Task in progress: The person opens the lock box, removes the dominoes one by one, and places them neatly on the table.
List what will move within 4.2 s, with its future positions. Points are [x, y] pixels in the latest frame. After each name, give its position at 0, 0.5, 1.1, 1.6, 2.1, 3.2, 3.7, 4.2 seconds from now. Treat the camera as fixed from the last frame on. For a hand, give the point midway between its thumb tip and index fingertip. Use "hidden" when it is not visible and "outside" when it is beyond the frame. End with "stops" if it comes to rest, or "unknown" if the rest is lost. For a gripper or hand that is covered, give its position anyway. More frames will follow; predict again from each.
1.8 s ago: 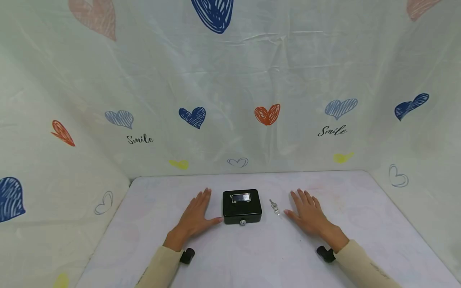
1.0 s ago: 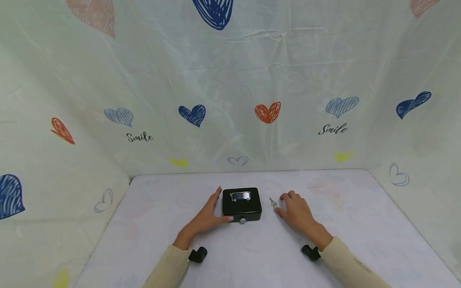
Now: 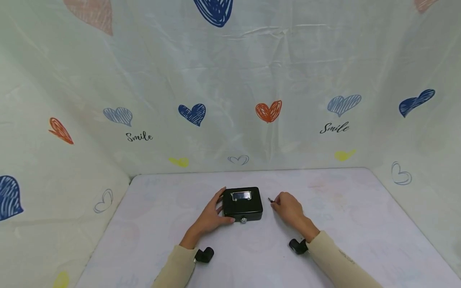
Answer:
small silver keys on a ring: [272, 202] [273, 205] [266, 219] [253, 224] [249, 224] [245, 222] stops
right hand: [274, 207] [276, 211] [267, 226] [255, 230] [250, 230] [247, 231] [244, 226] [243, 225]

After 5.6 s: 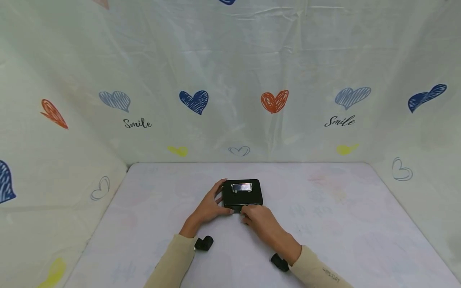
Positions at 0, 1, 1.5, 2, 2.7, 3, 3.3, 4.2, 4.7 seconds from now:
right hand: [240, 222] [243, 222] [247, 219] [256, 201] [253, 198] [253, 198] [253, 197] stops

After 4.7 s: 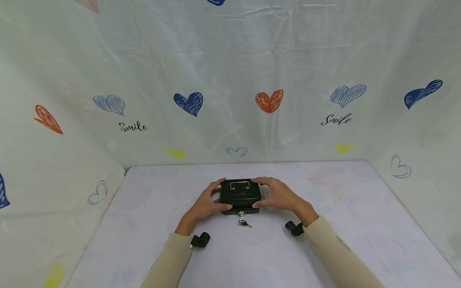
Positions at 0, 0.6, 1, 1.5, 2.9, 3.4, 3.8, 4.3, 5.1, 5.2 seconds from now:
left hand: [226, 194] [226, 192] [226, 191] [226, 190] [224, 182] [220, 179] [218, 178] stops
right hand: [250, 195] [250, 193] [250, 192] [250, 191] [250, 182] [252, 177] [254, 176] [256, 176] stops

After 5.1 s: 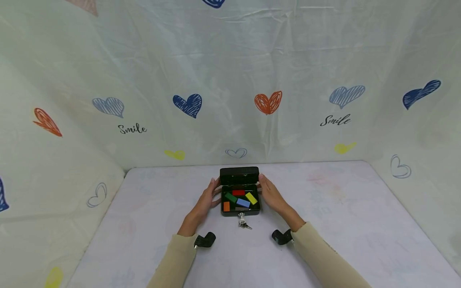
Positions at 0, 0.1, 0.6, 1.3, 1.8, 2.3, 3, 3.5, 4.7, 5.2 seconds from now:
left hand: [215, 179] [215, 180] [214, 179] [218, 181] [224, 197] stops
right hand: [258, 175] [258, 176] [257, 176] [255, 176] [254, 190] [245, 205] [239, 209] [238, 209] [234, 209] [233, 208]

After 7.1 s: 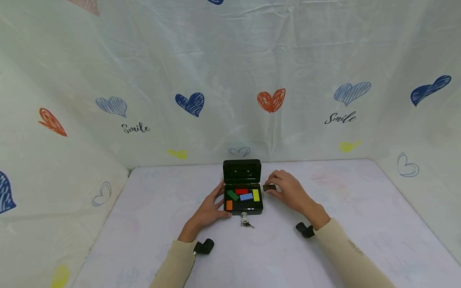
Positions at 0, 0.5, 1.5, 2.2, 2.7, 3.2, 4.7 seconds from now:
brown domino: [269, 187] [278, 182] [284, 182] stops
right hand: [266, 191] [274, 186] [280, 184] [282, 185] [281, 186] [279, 186] [235, 203]

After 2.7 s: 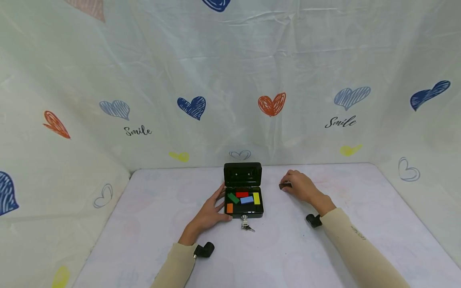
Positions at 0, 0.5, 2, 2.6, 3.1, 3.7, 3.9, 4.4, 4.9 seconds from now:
orange domino: [230, 208] [230, 208] [230, 208] [230, 208] [230, 209] [232, 209] [232, 209] [234, 209] [241, 204]
right hand: [282, 189] [280, 189] [236, 205] [229, 209] [228, 212] [229, 213] [230, 212] [231, 213] [239, 207]

